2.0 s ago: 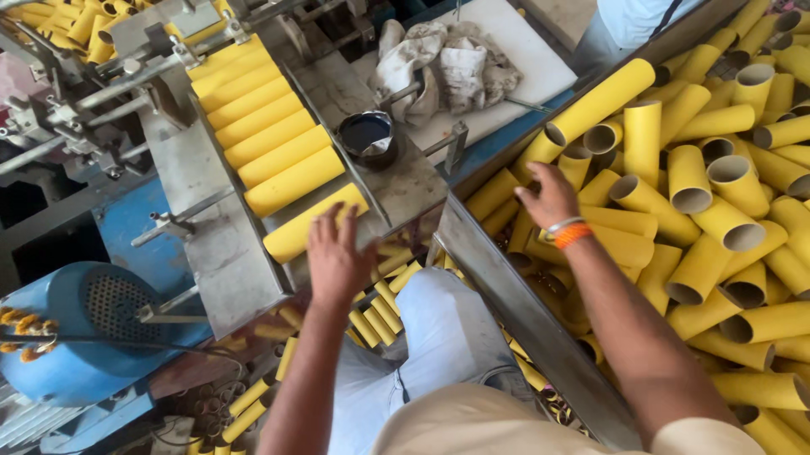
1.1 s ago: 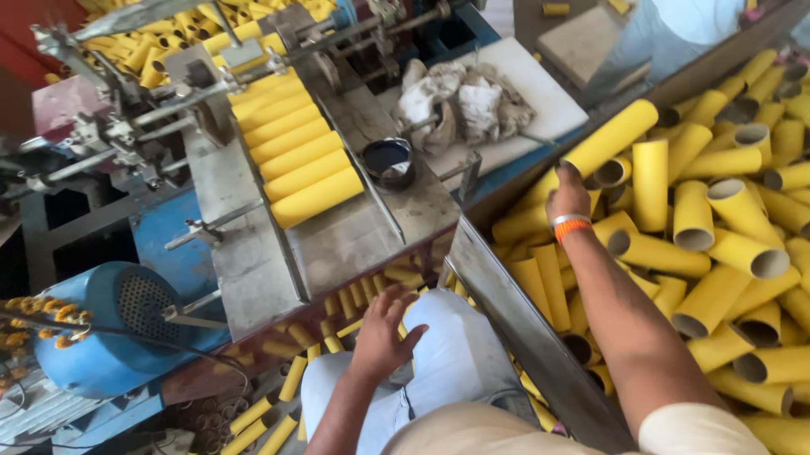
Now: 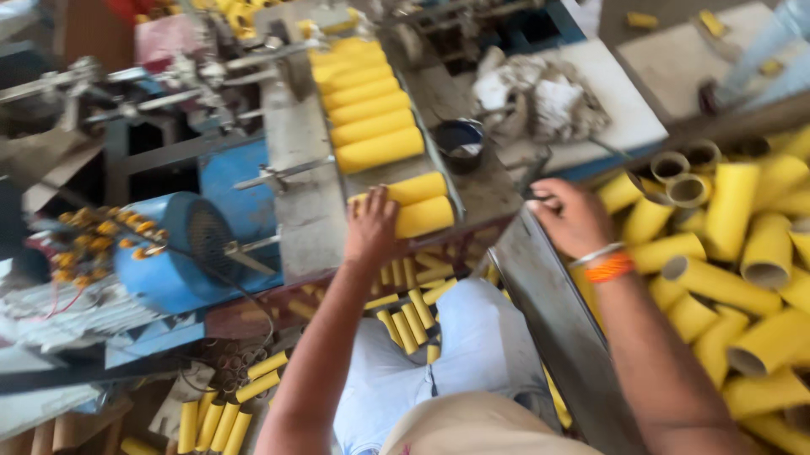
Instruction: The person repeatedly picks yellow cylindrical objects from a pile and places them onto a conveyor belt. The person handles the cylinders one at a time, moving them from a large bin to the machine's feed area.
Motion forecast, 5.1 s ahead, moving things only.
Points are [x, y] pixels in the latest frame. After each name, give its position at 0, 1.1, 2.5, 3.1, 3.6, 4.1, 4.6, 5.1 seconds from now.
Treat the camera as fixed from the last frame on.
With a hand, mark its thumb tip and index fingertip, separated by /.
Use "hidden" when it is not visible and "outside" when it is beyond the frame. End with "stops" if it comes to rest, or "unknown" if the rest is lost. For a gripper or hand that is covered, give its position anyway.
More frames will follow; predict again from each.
pair of yellow cardboard tubes: [408, 206] [377, 112] stops
pair of yellow cardboard tubes: hidden [630, 242] [396, 161] stops
pair of yellow cardboard tubes: hidden hidden hidden [583, 266] [667, 271] [495, 203] [405, 200] [399, 165]
left hand: [409, 245]/[393, 202] [490, 324]/[489, 291] [496, 261]/[496, 224] [551, 320]/[570, 276] [544, 323]/[567, 273] [466, 286]/[448, 245] [413, 233]/[406, 192] [483, 258]/[483, 212]
right hand: [532, 205]/[538, 187] [671, 219]/[672, 204] [655, 256]/[661, 244] [581, 272]/[583, 266] [712, 269]/[718, 260] [556, 179]/[564, 160] [449, 168]/[452, 153] [646, 250]/[653, 241]

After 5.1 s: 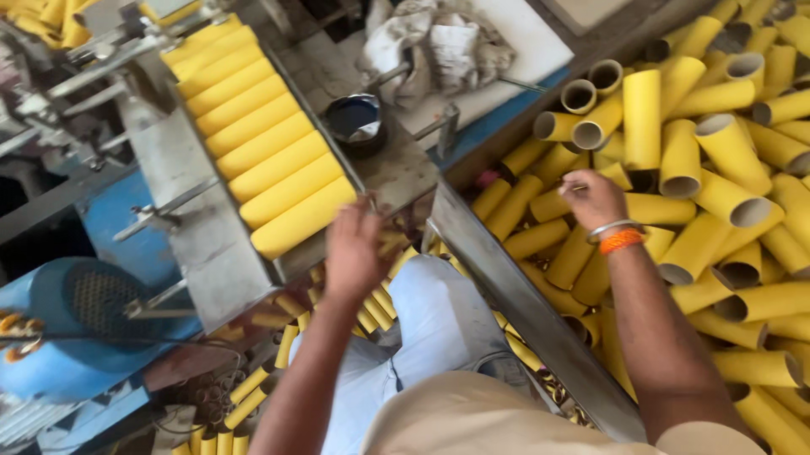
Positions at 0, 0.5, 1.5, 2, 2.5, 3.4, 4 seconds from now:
pair of yellow cardboard tubes: hidden [492, 209] [442, 190] [335, 230] [296, 214] [274, 166] [274, 166]
pair of yellow cardboard tubes: hidden hidden hidden hidden hidden [560, 117] [584, 137]
left hand: [400, 251]/[385, 206] [500, 288]/[513, 246] [443, 275]/[422, 240] [379, 260]/[341, 223] [331, 237]/[301, 203] [504, 294]/[513, 249] [505, 294]/[519, 249]
right hand: [558, 190]/[562, 179] [492, 202]/[492, 175] [516, 152]/[524, 127] [393, 179]/[390, 159] [351, 166]/[354, 156] [565, 135]/[554, 109] [566, 157]/[563, 151]

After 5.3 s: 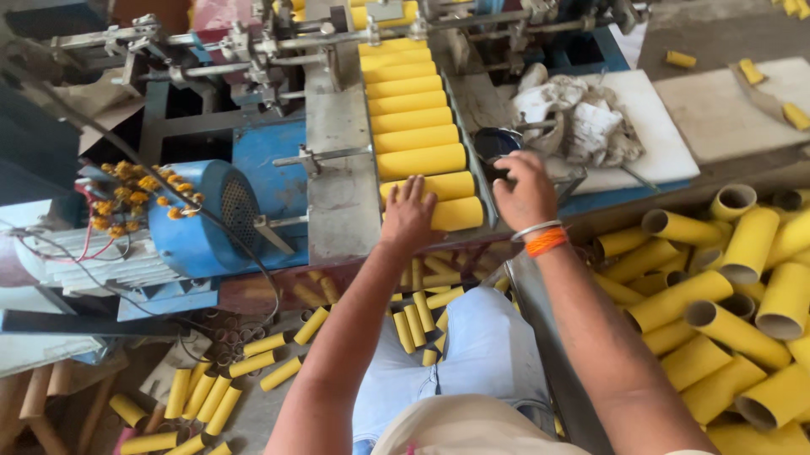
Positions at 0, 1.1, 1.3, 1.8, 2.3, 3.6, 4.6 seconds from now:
pair of yellow cardboard tubes: [434, 202] [426, 171] stops
pair of yellow cardboard tubes: hidden [630, 286] [611, 279] [641, 276] [547, 206] [411, 195] [419, 168]
left hand: [443, 238]/[433, 195] [581, 347]/[601, 306] [580, 346]/[603, 307] [584, 348]/[609, 308] [540, 274]/[532, 223] [479, 234]/[472, 193] [587, 337]/[598, 298]
right hand: [498, 182]/[498, 167] [654, 247]/[669, 235] [645, 244]/[654, 235] [681, 262]/[691, 242] [603, 195]/[614, 165] [635, 234]/[641, 219] [657, 261]/[657, 261]

